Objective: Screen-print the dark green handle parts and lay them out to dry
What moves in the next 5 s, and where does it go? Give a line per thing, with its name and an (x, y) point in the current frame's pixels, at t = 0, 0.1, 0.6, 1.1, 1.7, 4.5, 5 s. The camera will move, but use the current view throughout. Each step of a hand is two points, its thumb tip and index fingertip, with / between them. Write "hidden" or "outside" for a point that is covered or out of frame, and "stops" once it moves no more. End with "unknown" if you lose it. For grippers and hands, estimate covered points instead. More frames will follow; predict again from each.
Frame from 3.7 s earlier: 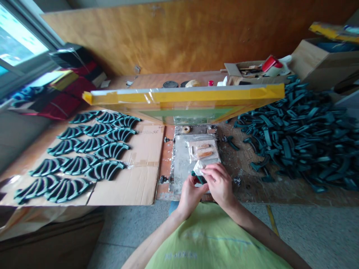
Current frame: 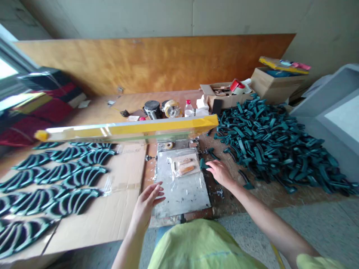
screen-printing frame with green mesh and yellow tape: (150, 132) (150, 132) (150, 132) (157, 171) (164, 185) (154, 131) (154, 131)
dark green handle part: (206, 166) (194, 166) (181, 163) hidden hidden hidden (121, 207)
left hand: (161, 186)/(162, 183) (156, 183)/(157, 180) (114, 160)/(118, 156) (109, 167)/(125, 168) (146, 191)/(147, 183) unknown
right hand: (208, 169)/(204, 165) (197, 170)/(193, 167) (179, 171)/(175, 162) (195, 149)/(195, 145) (180, 150)/(180, 148) (240, 172)/(234, 166) (186, 162)/(192, 159)

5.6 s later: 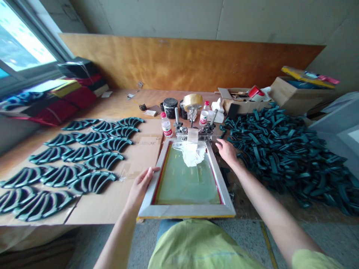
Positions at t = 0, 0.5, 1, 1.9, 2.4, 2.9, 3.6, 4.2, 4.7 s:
screen-printing frame with green mesh and yellow tape: (188, 176) (188, 176) (188, 176) (184, 125) (184, 125) (184, 125) (188, 174) (186, 176) (187, 177)
small white ink-covered squeegee: (192, 147) (192, 158) (194, 163) hidden hidden hidden (194, 147) (197, 161) (196, 152)
dark green handle part: hidden hidden hidden (194, 160) (167, 176) (130, 199) stops
left hand: (154, 169)/(159, 168) (164, 178)/(162, 174) (164, 178)/(163, 175) (172, 158)/(177, 160) unknown
right hand: (215, 144)/(213, 140) (199, 158)/(195, 159) (201, 163)/(195, 165) (197, 168)/(197, 167) (242, 159)/(241, 157) (207, 161)/(207, 162) (215, 148)/(213, 148) (204, 161)/(199, 163) (197, 157)/(194, 156)

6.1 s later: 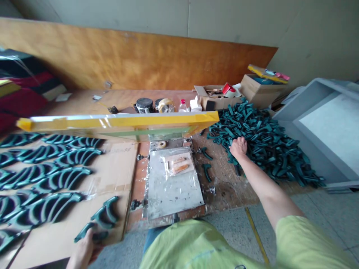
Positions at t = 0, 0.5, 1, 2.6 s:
screen-printing frame with green mesh and yellow tape: (146, 126) (146, 126) (163, 176) (158, 150)
right hand: (231, 145)/(234, 141) (179, 166)/(176, 166) (194, 142)/(191, 139) (192, 138)/(193, 135)

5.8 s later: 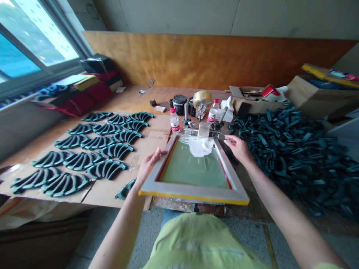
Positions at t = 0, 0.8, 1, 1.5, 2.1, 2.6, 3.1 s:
screen-printing frame with green mesh and yellow tape: (195, 164) (192, 171) (193, 171) (192, 172) (199, 119) stops
small white ink-covered squeegee: (203, 143) (200, 155) (203, 155) (200, 144) hidden hidden hidden
dark green handle part: hidden hidden hidden hidden (203, 159) (177, 176) (116, 209)
left hand: (161, 149)/(167, 153) (169, 170)/(169, 166) (169, 169)/(169, 167) (169, 168)/(168, 165) (155, 119)/(167, 125) (178, 175)/(181, 179) (117, 204)/(130, 207)
right hand: (225, 141)/(224, 136) (206, 155)/(201, 156) (208, 158)/(204, 160) (202, 147)/(196, 140) (212, 158)/(211, 153) (194, 182)/(190, 179) (236, 171)/(235, 169)

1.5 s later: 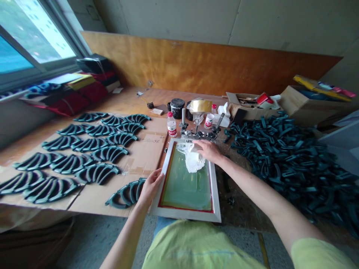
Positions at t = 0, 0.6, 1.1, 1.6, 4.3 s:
screen-printing frame with green mesh and yellow tape: (188, 179) (196, 127) stops
dark green handle part: hidden (199, 164) (172, 182) (106, 217) hidden
left hand: (164, 174)/(164, 170) (151, 124)/(164, 129) (174, 181)/(177, 185) (107, 211)/(121, 214) (154, 160)/(151, 158)
right hand: (198, 152)/(193, 145) (208, 163)/(208, 158) (190, 188)/(185, 185) (232, 176)/(231, 174) (236, 177)/(234, 176)

